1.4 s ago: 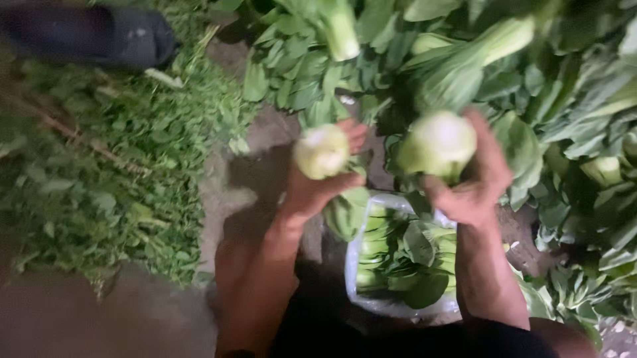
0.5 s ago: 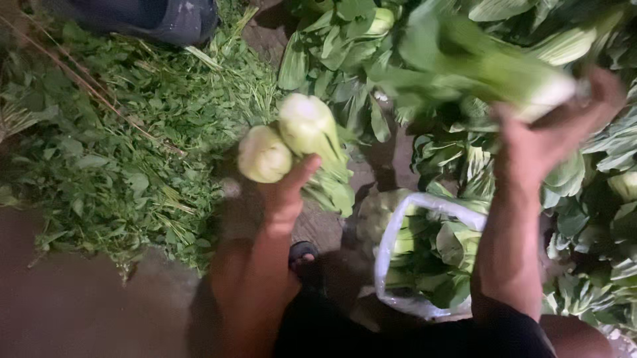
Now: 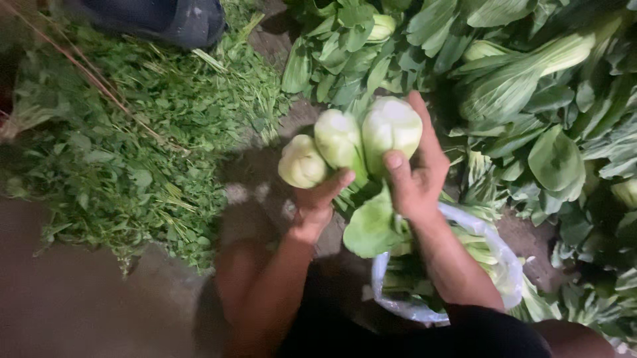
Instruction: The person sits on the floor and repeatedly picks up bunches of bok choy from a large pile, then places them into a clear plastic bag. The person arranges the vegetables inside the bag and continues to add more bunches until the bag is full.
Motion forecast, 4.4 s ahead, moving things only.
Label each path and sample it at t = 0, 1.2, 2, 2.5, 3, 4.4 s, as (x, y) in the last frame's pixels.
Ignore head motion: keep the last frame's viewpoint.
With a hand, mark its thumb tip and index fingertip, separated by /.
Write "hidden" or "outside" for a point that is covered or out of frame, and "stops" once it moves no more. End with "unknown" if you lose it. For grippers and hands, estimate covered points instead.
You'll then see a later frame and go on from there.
clear plastic bag: (443, 264) (443, 264) (443, 264) (443, 264) (437, 247) (440, 253)
bunch of bok choy: (353, 159) (340, 186) (516, 287) (527, 287) (422, 269) (436, 262)
left hand: (353, 173)/(337, 150) (344, 210)/(343, 193) (492, 309)/(486, 277) (459, 328)/(454, 278) (394, 252)/(391, 251) (390, 303)/(381, 292)
right hand: (388, 160)/(413, 102) (545, 54)/(596, 52) (589, 343)/outside (538, 333)/(537, 263) (435, 304)/(448, 238) (411, 316)/(404, 299)

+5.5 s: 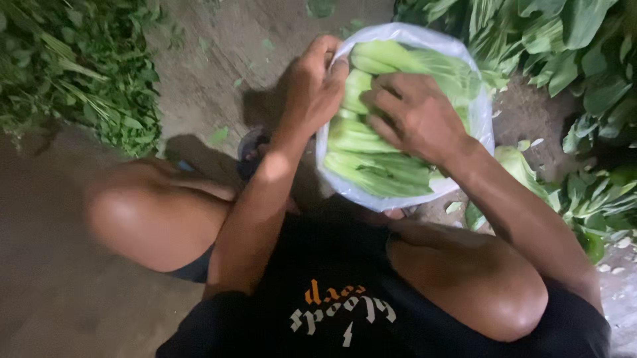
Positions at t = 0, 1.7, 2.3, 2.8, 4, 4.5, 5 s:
clear plastic bag: (405, 117) (455, 135) stops
bunch of bok choy: (383, 119) (434, 129) stops
bunch of bok choy: hidden hidden (546, 12) outside (395, 33) (420, 58) (378, 27)
left hand: (341, 56)/(339, 48) (407, 174)/(441, 102) (579, 24)/outside outside (403, 38)/outside (393, 80)/(402, 55) (383, 48)/(393, 18)

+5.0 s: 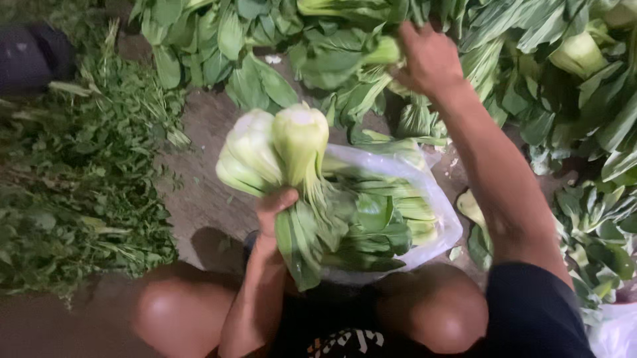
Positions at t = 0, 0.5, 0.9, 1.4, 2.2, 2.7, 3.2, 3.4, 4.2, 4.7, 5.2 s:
clear plastic bag: (383, 211) (383, 211) (383, 211) (393, 244) (380, 227) (390, 243) (393, 229) (393, 233) (392, 231) (390, 236) (372, 228)
bunch of bok choy: (289, 174) (380, 193) (377, 217) (366, 232) (406, 232) (401, 253) (391, 236) (397, 228) (406, 237) (399, 235) (406, 234)
left hand: (292, 192)/(302, 159) (372, 219)/(360, 189) (381, 256)/(381, 230) (362, 269)/(364, 210) (412, 252)/(396, 186) (416, 243)/(417, 200) (391, 184)/(411, 171) (401, 190)/(407, 170) (421, 208)/(425, 204) (436, 255)/(438, 243) (426, 273)/(427, 265)
right hand: (396, 66)/(409, 41) (474, 225)/(493, 157) (460, 245)/(464, 188) (440, 230)/(452, 212) (456, 209)/(458, 200) (451, 211)/(457, 209) (451, 219)/(456, 217) (454, 213)/(461, 211) (471, 244)/(472, 235) (470, 255)/(483, 257) (446, 283)/(435, 277)

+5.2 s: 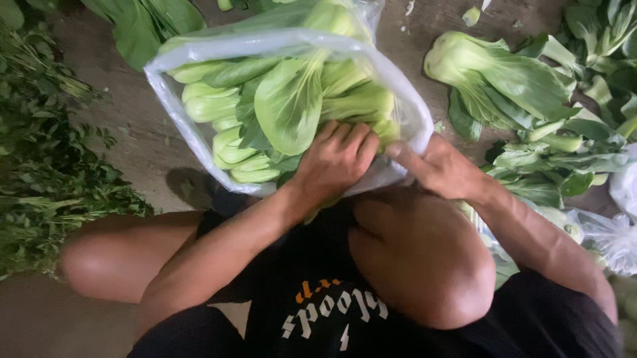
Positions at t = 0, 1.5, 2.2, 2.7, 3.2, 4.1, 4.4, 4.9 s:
clear plastic bag: (291, 109) (310, 87) (357, 55) (341, 44) (330, 71) (332, 86) stops
bunch of bok choy: (328, 104) (313, 66) (337, 51) (320, 67) stops
left hand: (365, 148)/(364, 137) (381, 83)/(365, 32) (340, 98)/(347, 90) (191, 87)/(180, 79) (138, 84)/(125, 66) outside outside outside
right hand: (393, 153)/(385, 151) outside (418, 114)/(424, 123) outside outside outside outside outside

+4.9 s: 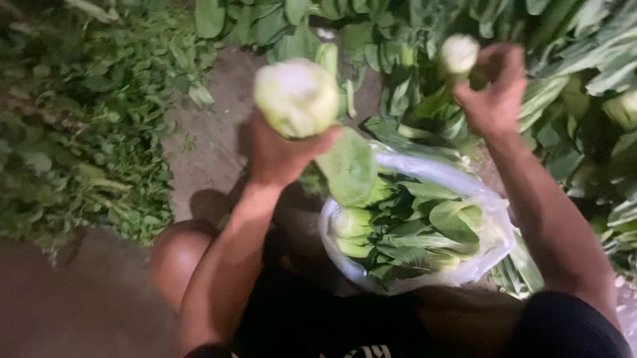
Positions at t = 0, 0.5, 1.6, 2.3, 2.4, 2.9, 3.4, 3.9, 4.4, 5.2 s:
clear plastic bag: (416, 221) (416, 221) (416, 221) (416, 221) (416, 221) (416, 221) (416, 221) (416, 221) (386, 215) (414, 201)
bunch of bok choy: (307, 114) (226, 111) (190, 105) (181, 118) (177, 119) (217, 114) (268, 264) (359, 290) (456, 231) (381, 240)
left hand: (336, 132)/(315, 94) (253, 138)/(220, 87) (240, 157)/(206, 104) (203, 152)/(174, 107) (197, 150)/(168, 103) (239, 153)/(228, 101) (262, 289)/(258, 249) (357, 333)/(355, 280) (335, 217)/(333, 206) (361, 152)/(364, 142)
right hand: (452, 72)/(484, 49) (320, 45)/(317, 34) (204, 71)/(227, 10) outside outside (438, 84)/(470, 54) (268, 341)/(352, 249) (380, 340)/(396, 261) (437, 274)/(479, 220) (387, 207)/(383, 180)

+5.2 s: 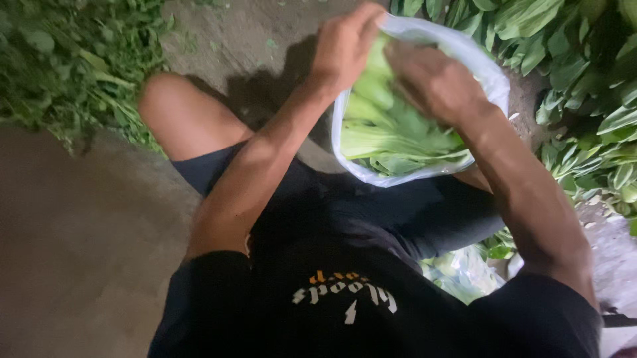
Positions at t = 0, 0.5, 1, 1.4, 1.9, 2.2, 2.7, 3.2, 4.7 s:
clear plastic bag: (418, 101) (417, 103) (416, 105) (415, 99) (416, 98) (418, 100) (415, 103) (409, 109) (413, 84)
bunch of bok choy: (388, 114) (390, 112) (398, 106) (399, 99) (399, 106) (401, 107) (393, 114) (411, 110) (404, 100)
right hand: (397, 81)/(396, 49) (354, 77)/(375, 27) (353, 161)/(352, 118) (368, 119)/(364, 89) (381, 103)/(384, 76) (377, 96)/(376, 70) (389, 67)/(390, 47) (349, 140)/(362, 109) (529, 101)/(534, 99)

